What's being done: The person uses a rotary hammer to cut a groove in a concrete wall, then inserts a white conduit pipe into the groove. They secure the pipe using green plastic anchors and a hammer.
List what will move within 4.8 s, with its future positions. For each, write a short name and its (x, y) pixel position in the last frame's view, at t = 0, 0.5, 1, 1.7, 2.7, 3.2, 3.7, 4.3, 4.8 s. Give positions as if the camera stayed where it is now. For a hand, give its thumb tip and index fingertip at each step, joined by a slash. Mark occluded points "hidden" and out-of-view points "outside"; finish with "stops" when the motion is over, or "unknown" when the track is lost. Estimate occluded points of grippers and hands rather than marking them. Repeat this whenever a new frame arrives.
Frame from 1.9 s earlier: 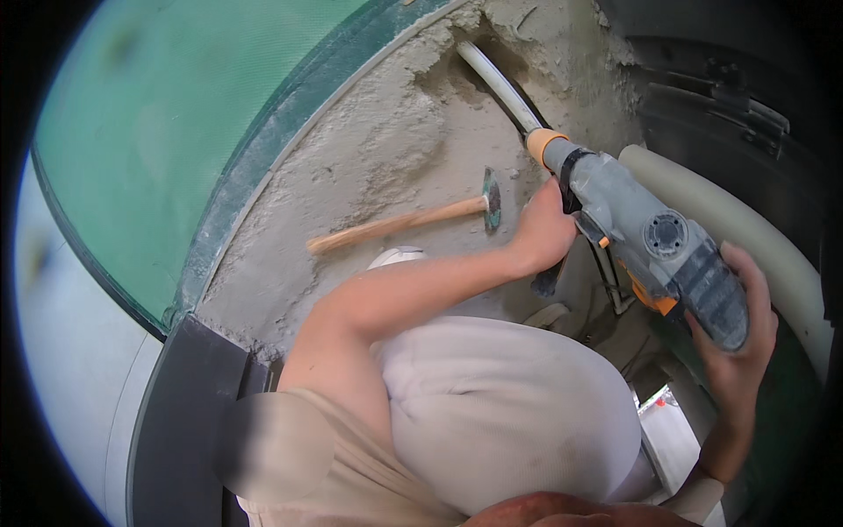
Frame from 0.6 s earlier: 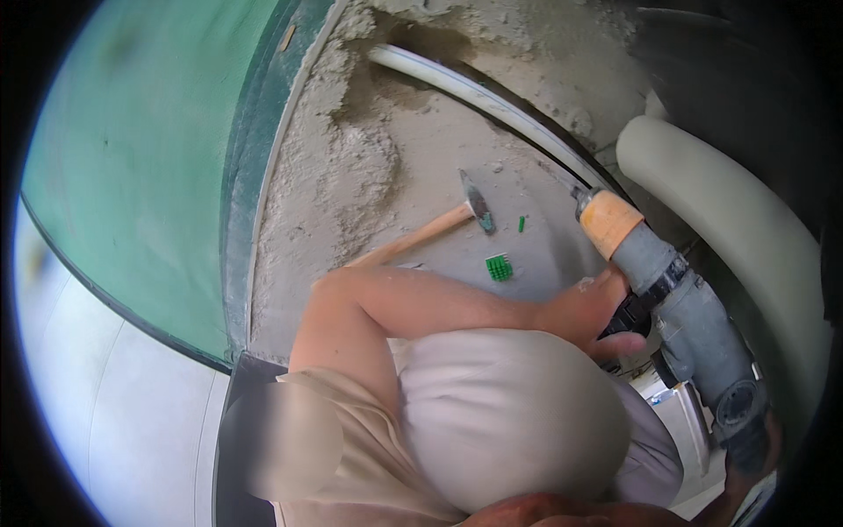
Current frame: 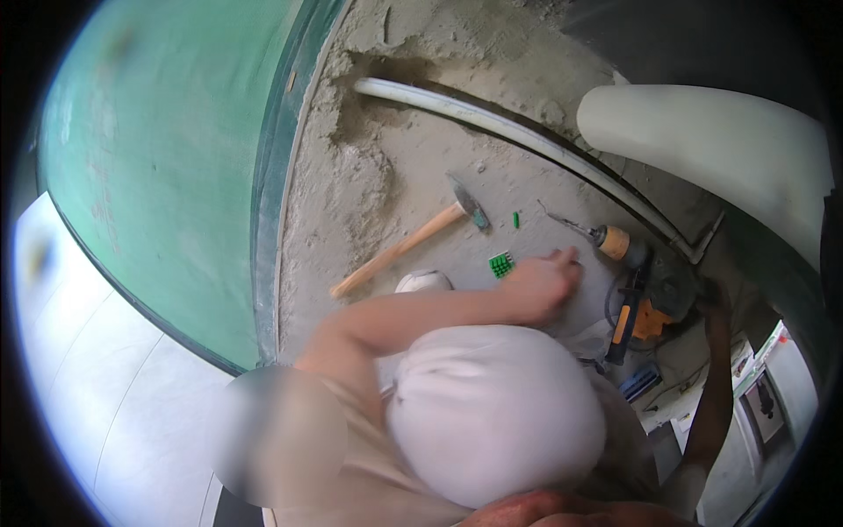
single green plastic anchor: (516, 220) (516, 220) (503, 183) (481, 127) hidden hidden (486, 136) (475, 124) hidden
white conduit pipe: (520, 134) (520, 134) (517, 141) (491, 118) (481, 109) (480, 109) (499, 130) (496, 134) (504, 130)
left hand: (565, 296)/(566, 278) (423, 123)/(421, 101) (430, 112)/(426, 92) (434, 101)/(418, 92) (438, 101)/(415, 99) (440, 103)/(415, 98) (445, 114)/(433, 100) (440, 109)/(437, 91) (444, 105)/(430, 98)
right hand: (700, 309)/(705, 279) (675, 246)/(682, 232) (523, 226)/(522, 214) (490, 131)/(489, 123) (481, 134)/(484, 133) (481, 130)/(483, 131) (502, 141)/(500, 136) (484, 129)/(484, 133) (473, 126)/(480, 138)

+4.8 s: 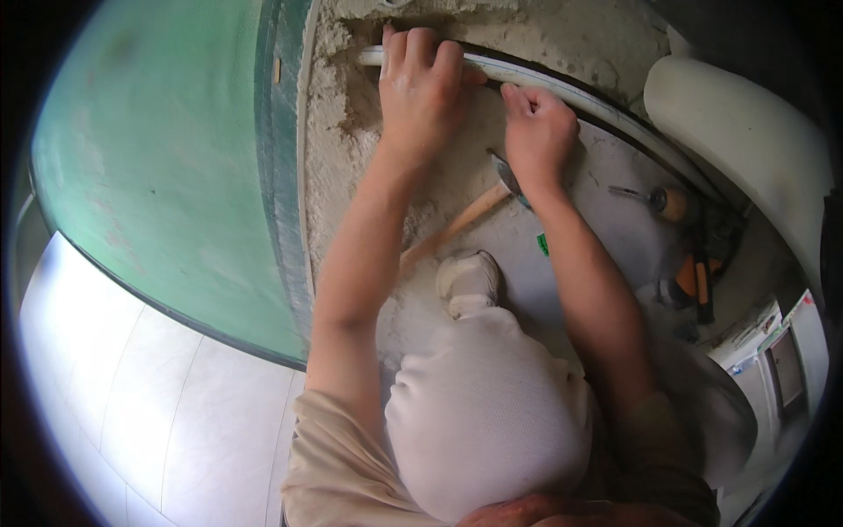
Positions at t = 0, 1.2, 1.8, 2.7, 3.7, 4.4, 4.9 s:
white conduit pipe: (533, 79) (505, 69) (493, 63) (494, 68) (491, 65) (502, 72) (497, 68)
left hand: (470, 67)/(453, 63) (476, 76)/(464, 55) (484, 70)/(469, 56) (477, 65)/(465, 55) stops
right hand: (507, 88)/(515, 100) (531, 96)/(522, 88) (521, 90)/(510, 82) (523, 88)/(512, 82) (531, 87)/(511, 73) (530, 90)/(511, 84) (529, 83)/(513, 79)

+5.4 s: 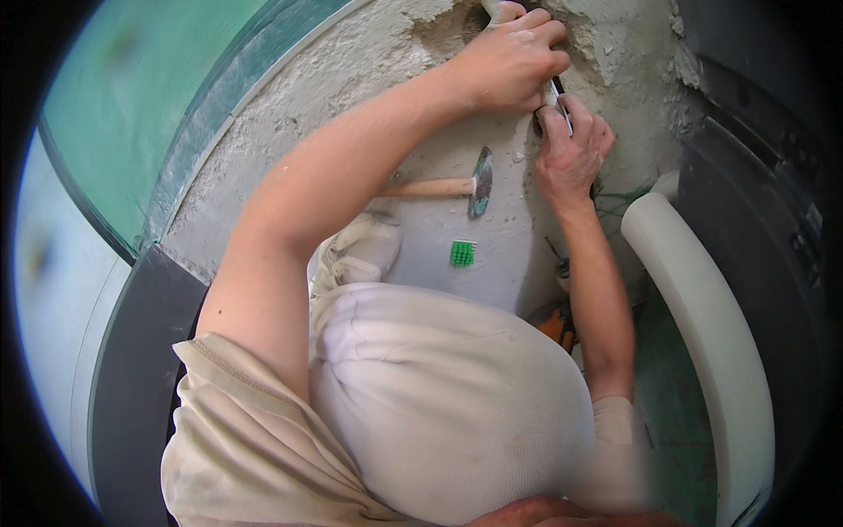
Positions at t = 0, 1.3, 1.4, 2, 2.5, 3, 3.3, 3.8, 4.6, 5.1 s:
white conduit pipe: (553, 97) (571, 149) stops
right hand: (550, 127)/(543, 110) (517, 148)/(532, 122) (511, 147)/(529, 120) (509, 143)/(532, 118) (512, 143)/(528, 122) (506, 151)/(530, 116) (511, 153)/(531, 118) (516, 150)/(535, 117) stops

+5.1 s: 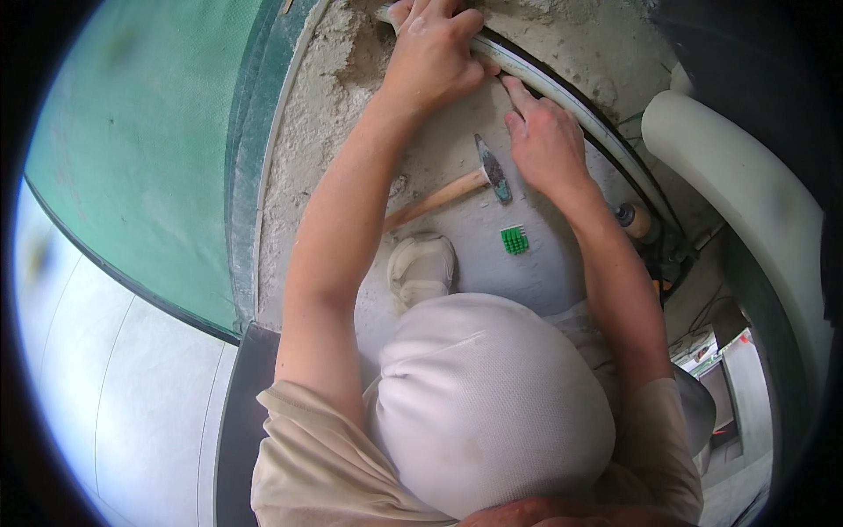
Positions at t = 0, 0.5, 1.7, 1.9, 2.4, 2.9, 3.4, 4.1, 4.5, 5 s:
wooden-handled hammer: (444, 195) (444, 195) (444, 195) (444, 195) (430, 192) (502, 195) (495, 148) (503, 162) (515, 164) (500, 156)
white conduit pipe: (551, 90) (555, 93) (533, 74) (537, 78) (578, 115) (577, 107) (587, 120) (531, 72) (542, 80) (528, 72)
right hand: (513, 117)/(511, 81) (524, 113)/(522, 81) (524, 111)/(510, 78) (527, 113)/(518, 88) (410, 198)/(418, 235) (456, 204)/(459, 185) (454, 165)/(469, 152) (451, 173)/(472, 156) (454, 167)/(479, 149) (449, 164)/(470, 147)

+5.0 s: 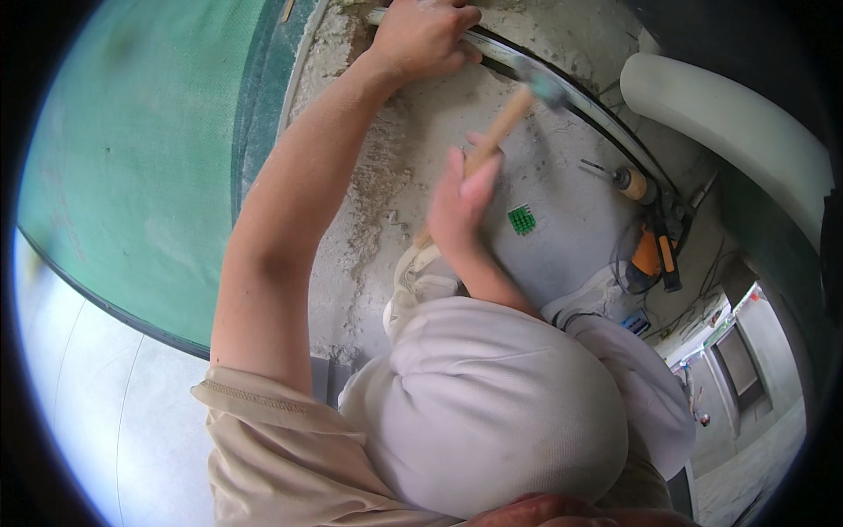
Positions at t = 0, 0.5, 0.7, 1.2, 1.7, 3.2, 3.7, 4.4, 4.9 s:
wooden-handled hammer: (495, 137) (477, 125) (509, 147) (473, 123) (483, 122) (587, 206) stops
bunch of green plastic anchors: (522, 220) (522, 220) (522, 220) (522, 220) (522, 220) (523, 204) (520, 190) (532, 207) (532, 207)
white conduit pipe: (507, 58) (547, 78) (523, 66) (545, 76) (550, 78) (551, 89) (551, 89) (551, 89) (554, 96)
left hand: (455, 50)/(459, 27) (455, 48)/(457, 25) (458, 49)/(461, 26) (458, 49)/(457, 26) (462, 50)/(458, 23) (513, 214)/(542, 192) (523, 209)/(532, 179) (531, 152)/(546, 122) (534, 91)/(547, 82)
right hand: (449, 152)/(465, 135) (446, 143)/(458, 134) (459, 151)/(470, 141) (450, 141)/(457, 137) (444, 142)/(451, 140) (544, 210)/(541, 188) (551, 194)/(541, 176) (601, 115)/(594, 109) (570, 93)/(565, 96)

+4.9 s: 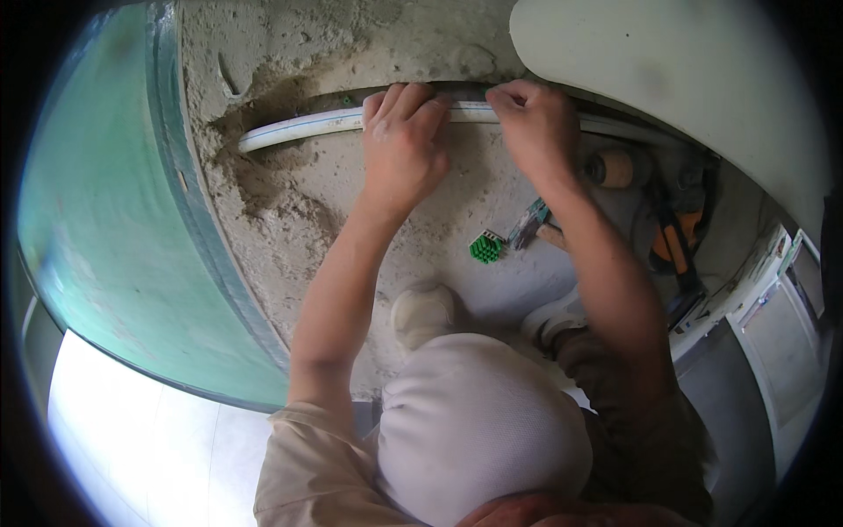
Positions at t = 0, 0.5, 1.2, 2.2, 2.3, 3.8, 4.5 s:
wooden-handled hammer: (549, 235) (549, 235) (549, 235) (502, 188) (503, 188) (510, 179) (524, 181)
white conduit pipe: (468, 112) (466, 113) (481, 110) (480, 106) (481, 106) (492, 107) (498, 105)
left hand: (440, 119)/(449, 102) (435, 124)/(450, 102) (438, 119)/(447, 97) (434, 111)/(446, 95) (436, 111)/(449, 95) (484, 88)/(454, 91) (459, 86)/(454, 89)
right hand: (493, 93)/(496, 96) (482, 89)/(497, 95) (525, 202)/(535, 182) (439, 224)/(452, 221) (441, 223)/(454, 219) (447, 222)/(455, 222) (456, 221)/(461, 220)

